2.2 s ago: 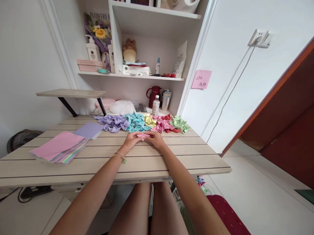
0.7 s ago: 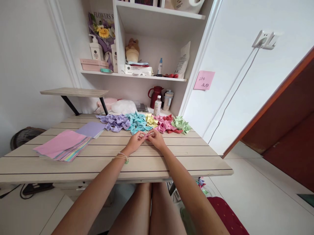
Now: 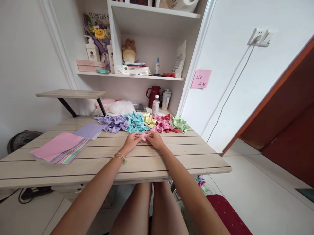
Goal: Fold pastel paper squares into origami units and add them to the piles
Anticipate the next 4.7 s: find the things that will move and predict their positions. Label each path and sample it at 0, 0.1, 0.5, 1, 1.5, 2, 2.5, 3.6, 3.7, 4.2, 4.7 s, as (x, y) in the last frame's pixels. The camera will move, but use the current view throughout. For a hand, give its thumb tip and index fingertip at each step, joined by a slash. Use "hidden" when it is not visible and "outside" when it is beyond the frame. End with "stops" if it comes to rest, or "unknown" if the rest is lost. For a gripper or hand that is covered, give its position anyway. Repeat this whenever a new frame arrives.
left hand: (144, 137)/(143, 136) (145, 138)/(143, 137) (145, 140)/(143, 139) (146, 143)/(145, 140) (146, 143)/(145, 142) (144, 144)/(144, 144) (143, 145)/(144, 144) (145, 139)/(144, 137) (144, 138)/(142, 136) stops

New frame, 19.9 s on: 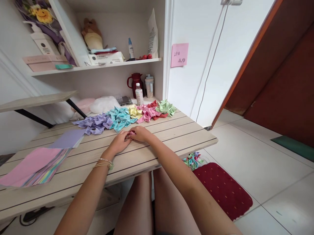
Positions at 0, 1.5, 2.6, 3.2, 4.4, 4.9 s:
left hand: (131, 139)/(132, 136) (131, 138)/(132, 136) (128, 131)/(127, 131) (129, 131)/(128, 132) (124, 129)/(124, 130) (132, 136)/(130, 130)
right hand: (129, 137)/(129, 135) (130, 135)/(129, 135) (131, 130)/(130, 127) (130, 130)/(129, 130) (130, 129)/(130, 131) (133, 131)/(131, 132)

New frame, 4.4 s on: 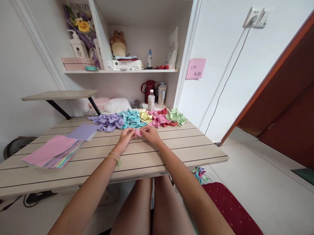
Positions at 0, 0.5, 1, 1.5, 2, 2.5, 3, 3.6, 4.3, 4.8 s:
pink paper origami unit: (138, 132) (142, 135) (138, 131) (140, 131) (140, 131) (139, 131) (136, 131) (144, 127) (154, 125) (154, 125)
left hand: (136, 130)/(135, 131) (143, 138)/(141, 132) (138, 133)/(136, 131) (139, 134)/(136, 131) (138, 134)/(135, 131) (137, 131)/(135, 130) (132, 128)/(132, 128) (133, 127)/(134, 130) (137, 135)/(138, 135) (138, 136)/(139, 136)
right hand: (141, 131)/(140, 133) (143, 133)/(141, 134) (138, 134)/(140, 130) (139, 133)/(142, 131) (139, 133)/(142, 130) (141, 129)/(142, 129) (140, 130)/(142, 130) (147, 124)/(148, 127) (161, 120)/(161, 121) (148, 128)/(148, 122)

